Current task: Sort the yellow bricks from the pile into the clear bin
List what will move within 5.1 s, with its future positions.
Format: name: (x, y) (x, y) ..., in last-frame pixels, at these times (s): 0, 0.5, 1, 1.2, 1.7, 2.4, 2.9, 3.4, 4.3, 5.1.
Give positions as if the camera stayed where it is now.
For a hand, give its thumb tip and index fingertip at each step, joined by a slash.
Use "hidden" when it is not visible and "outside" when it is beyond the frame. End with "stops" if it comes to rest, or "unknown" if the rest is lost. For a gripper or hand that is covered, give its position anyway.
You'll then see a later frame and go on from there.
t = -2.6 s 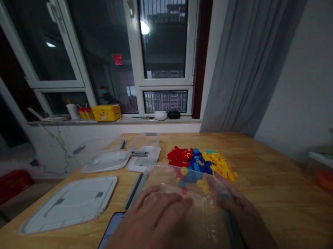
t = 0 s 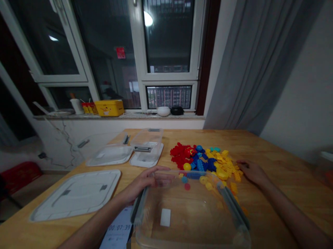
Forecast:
small yellow brick: (239, 167) (239, 162) (207, 169) (206, 177) (204, 179) (211, 232) stops
small square yellow brick: hidden hidden hidden hidden hidden (239, 171) (238, 171) (240, 161) (207, 170) (187, 214)
right hand: (239, 164)/(236, 164) (238, 160)/(240, 158) (208, 167)/(202, 166) (208, 172)/(198, 169) (206, 177)/(199, 174) (244, 157)/(245, 159) (237, 167)/(238, 170) (242, 158)/(242, 162) (211, 169)/(209, 171) (224, 157)/(221, 158)

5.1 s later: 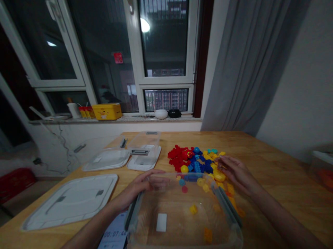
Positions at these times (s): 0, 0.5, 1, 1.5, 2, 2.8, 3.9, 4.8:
small yellow brick: hidden (237, 174) (236, 173) (238, 166) (232, 159) (214, 177) (176, 207) (176, 207)

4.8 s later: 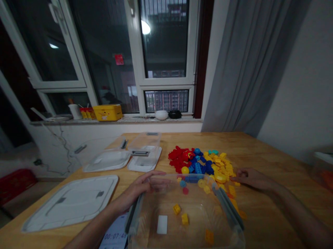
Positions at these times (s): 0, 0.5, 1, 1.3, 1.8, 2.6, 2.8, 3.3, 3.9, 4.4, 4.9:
rectangular yellow brick: (235, 180) (237, 179) (230, 170) (218, 166) (205, 187) (200, 243) stops
long yellow chassis brick: hidden hidden hidden hidden hidden hidden (229, 170) (229, 170) (229, 169) (228, 159) (209, 169)
right hand: (232, 179)/(241, 181) (236, 179)/(242, 181) (231, 166)/(230, 167) (220, 164)/(217, 161) (207, 187)/(201, 184) (219, 162)/(214, 160) (229, 158)/(228, 157) (234, 166)/(234, 169) (234, 169)/(232, 173) (234, 161)/(232, 162) (212, 170)/(206, 170)

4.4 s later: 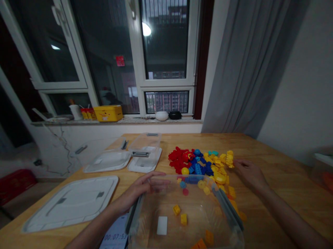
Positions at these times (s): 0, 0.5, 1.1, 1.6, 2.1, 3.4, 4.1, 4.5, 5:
long yellow chassis brick: (228, 160) (209, 170) (206, 186) (194, 218) stops
long yellow chassis brick: hidden hidden hidden hidden (224, 167) (224, 166) (225, 155) (210, 156) (200, 179)
right hand: (235, 162)/(232, 163) (212, 171)/(207, 171) (208, 185)/(207, 189) (210, 174)/(206, 179) (230, 164)/(226, 164) (227, 169)/(228, 168) (230, 159)/(231, 159) (218, 164)/(215, 163) (209, 182)/(208, 185)

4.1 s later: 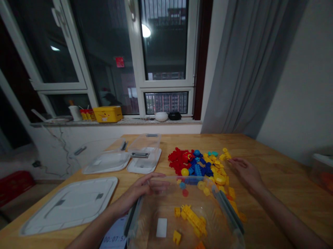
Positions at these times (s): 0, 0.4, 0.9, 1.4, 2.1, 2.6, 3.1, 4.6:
long yellow chassis brick: (225, 156) (210, 157) (200, 180) (198, 188) (197, 212) stops
wide yellow brick: hidden hidden hidden hidden hidden (225, 177) (226, 176) (206, 186)
right hand: (230, 159)/(231, 160) (217, 165)/(215, 163) (209, 183)/(208, 186) (209, 189)/(207, 189) (226, 162)/(225, 163) (225, 171)/(226, 173) (225, 171)/(225, 175) (210, 186)/(212, 190)

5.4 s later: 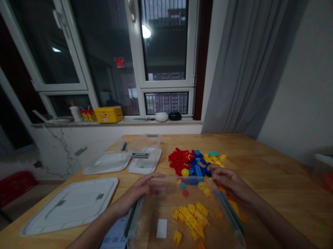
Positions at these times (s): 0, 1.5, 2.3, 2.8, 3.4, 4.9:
chunky yellow brick: hidden (222, 168) (222, 168) (222, 168) (223, 168) (205, 188)
right hand: (214, 176)/(213, 179) (224, 170)/(223, 167) (225, 171)/(224, 167) (224, 171)/(224, 168) (224, 172)/(224, 170) (211, 181)/(207, 177)

